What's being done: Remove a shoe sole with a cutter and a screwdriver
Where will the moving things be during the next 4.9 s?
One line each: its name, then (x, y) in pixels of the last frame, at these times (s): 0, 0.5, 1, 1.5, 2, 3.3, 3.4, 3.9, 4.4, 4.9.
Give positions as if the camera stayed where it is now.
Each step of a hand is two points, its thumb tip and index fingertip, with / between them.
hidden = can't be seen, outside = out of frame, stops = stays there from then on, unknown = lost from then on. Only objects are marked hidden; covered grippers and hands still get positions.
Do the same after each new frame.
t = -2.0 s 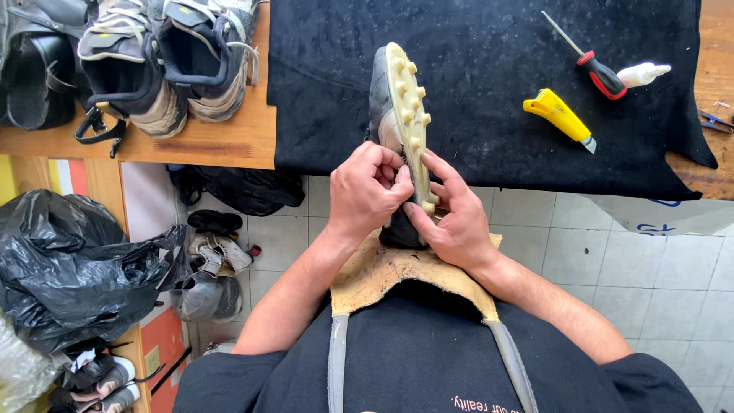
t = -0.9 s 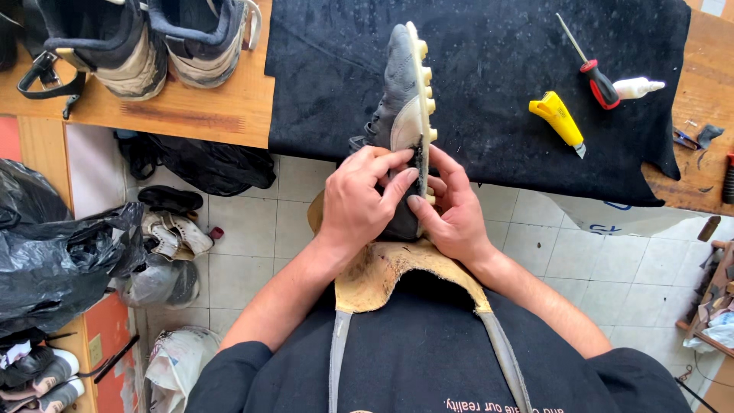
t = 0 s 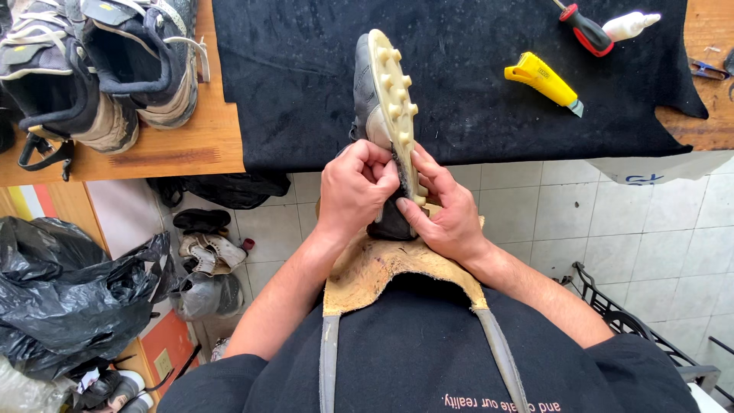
black soccer cleat with cream sole: (387, 130) (374, 134) (350, 140) (352, 140) (351, 144) (363, 138) (367, 135) (350, 139) (357, 142) (357, 138)
left hand: (392, 166)/(389, 164) (379, 150)/(377, 148) (351, 155)/(349, 154) (354, 160)/(354, 153) (354, 161)/(351, 159) (321, 158)/(326, 163) (295, 164)/(313, 178) (346, 173)/(273, 104) (386, 147)/(351, 103) (386, 145)/(328, 77)
right hand: (399, 202)/(413, 153) (385, 196)/(395, 144) (368, 199)/(372, 149) (370, 203)/(374, 155) (370, 207)/(374, 160) (380, 196)/(386, 145) (385, 194)/(392, 145) (375, 200)/(377, 147) (392, 173)/(390, 137) (391, 157)/(383, 138)

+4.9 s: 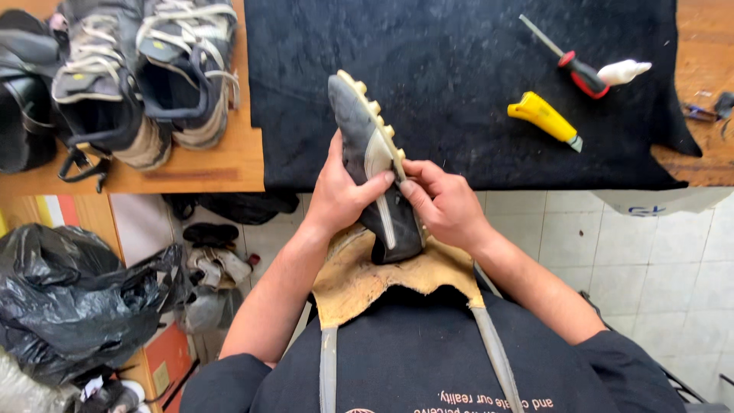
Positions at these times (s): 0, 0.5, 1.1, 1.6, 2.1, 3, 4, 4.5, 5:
black soccer cleat with cream sole: (374, 164) (380, 165) (431, 139) (454, 125) (452, 128) (442, 121) (439, 104) (435, 102) (429, 101)
screwdriver with red and black handle: (568, 59) (568, 59) (568, 59) (568, 59) (568, 59) (544, 71) (525, 147) (523, 152) (516, 163)
left hand: (401, 172)/(350, 108) (401, 171)/(359, 122) (461, 141)/(416, 95) (488, 131)/(444, 89) (484, 129)/(435, 94) (468, 134)/(401, 99) (449, 115)/(465, 100) (448, 120)/(464, 100) (447, 113)/(463, 97)
right hand: (405, 183)/(397, 164) (411, 186)/(406, 165) (457, 183)/(454, 146) (501, 150)/(491, 133) (536, 114)/(550, 77) (560, 86)/(543, 57) (535, 148)/(516, 139) (535, 154)/(516, 144) (526, 171)/(510, 153)

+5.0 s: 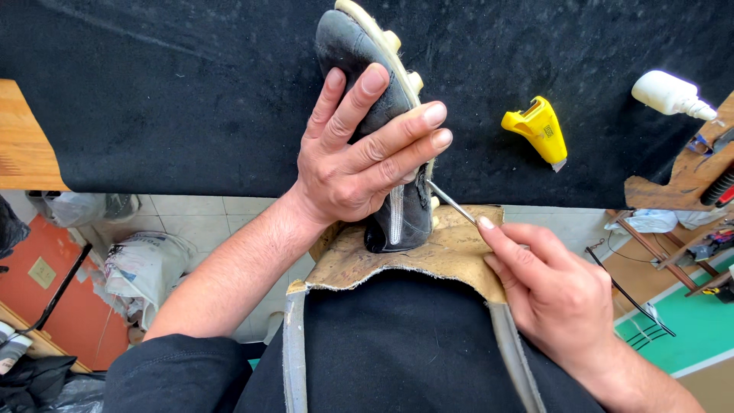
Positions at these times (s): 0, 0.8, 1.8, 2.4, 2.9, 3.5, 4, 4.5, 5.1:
black soccer cleat with cream sole: (384, 124) (381, 134) (396, 154) (410, 160) (444, 166) (455, 170) (449, 171) (424, 144) (421, 132)
screwdriver with red and black handle: (486, 229) (491, 240) (487, 229) (506, 221) (511, 234) (496, 276) (504, 226) (505, 219) (501, 218)
left hand: (411, 156)/(446, 135) (413, 158)/(449, 137) (419, 170)/(450, 139) (420, 182)/(453, 139) (494, 252)/(504, 197) (467, 273)/(465, 267) (461, 161)/(450, 77) (456, 145)/(461, 108) (454, 145)/(458, 99)
right hand: (496, 253)/(485, 222) (495, 260)/(487, 234) (510, 257)/(485, 223) (509, 245)/(503, 216) (516, 255)/(510, 231) (514, 295)/(499, 277) (515, 245)/(503, 224) (518, 238)/(501, 214) (518, 235)/(499, 214)

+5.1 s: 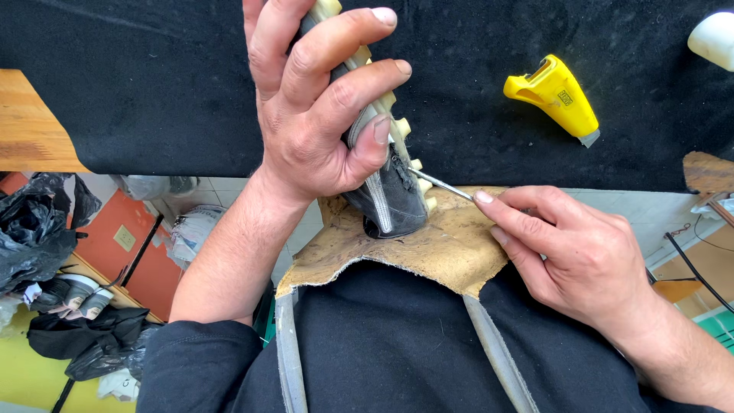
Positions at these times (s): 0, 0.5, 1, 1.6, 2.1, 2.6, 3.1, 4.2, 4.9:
black soccer cleat with cream sole: (360, 112) (353, 100) (347, 86) (345, 84) (358, 90) (356, 87) stops
screwdriver with red and black handle: (485, 204) (482, 199) (472, 208) (489, 227) (478, 216) (476, 210) (475, 207) (481, 211) (469, 208)
left hand: (378, 127)/(403, 71) (392, 149)/(408, 53) (371, 137)/(403, 73) (370, 131)/(400, 74) (386, 135)/(403, 83) (385, 131)/(404, 76) (388, 134)/(407, 78) (389, 136)/(401, 81) (386, 131)/(400, 79)
right hand: (503, 224)/(478, 200) (527, 234)/(479, 191) (507, 250)/(458, 200) (516, 267)/(489, 218) (503, 250)/(472, 209) (511, 261)/(468, 203) (499, 244)/(459, 199) (524, 252)/(475, 205) (499, 246)/(451, 197)

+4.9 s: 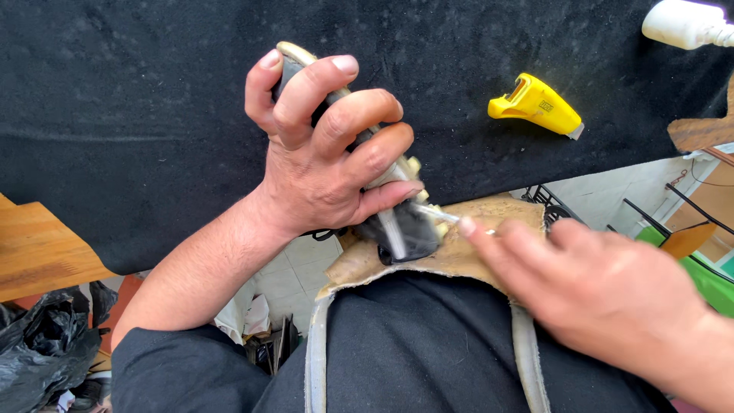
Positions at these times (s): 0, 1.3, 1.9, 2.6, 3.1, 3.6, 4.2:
right hand: (526, 260)/(469, 225) (521, 269)/(477, 230) (531, 264)/(474, 228) (531, 266)/(487, 232) (527, 267)/(484, 229) (539, 269)/(478, 228) (529, 269)/(469, 230)

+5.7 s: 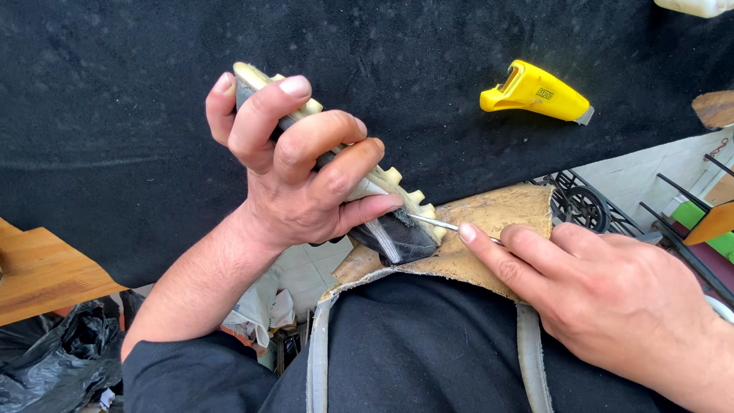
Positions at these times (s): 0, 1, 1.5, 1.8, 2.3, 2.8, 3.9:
screwdriver with red and black handle: (489, 237) (491, 238) (488, 236) (481, 243) (462, 239) (495, 241) (489, 244)
right hand: (539, 269)/(469, 231) (531, 275)/(476, 233) (536, 277)/(472, 230) (537, 287)/(465, 236) (507, 276)/(441, 224) (534, 286)/(481, 232) (534, 284)/(468, 234)

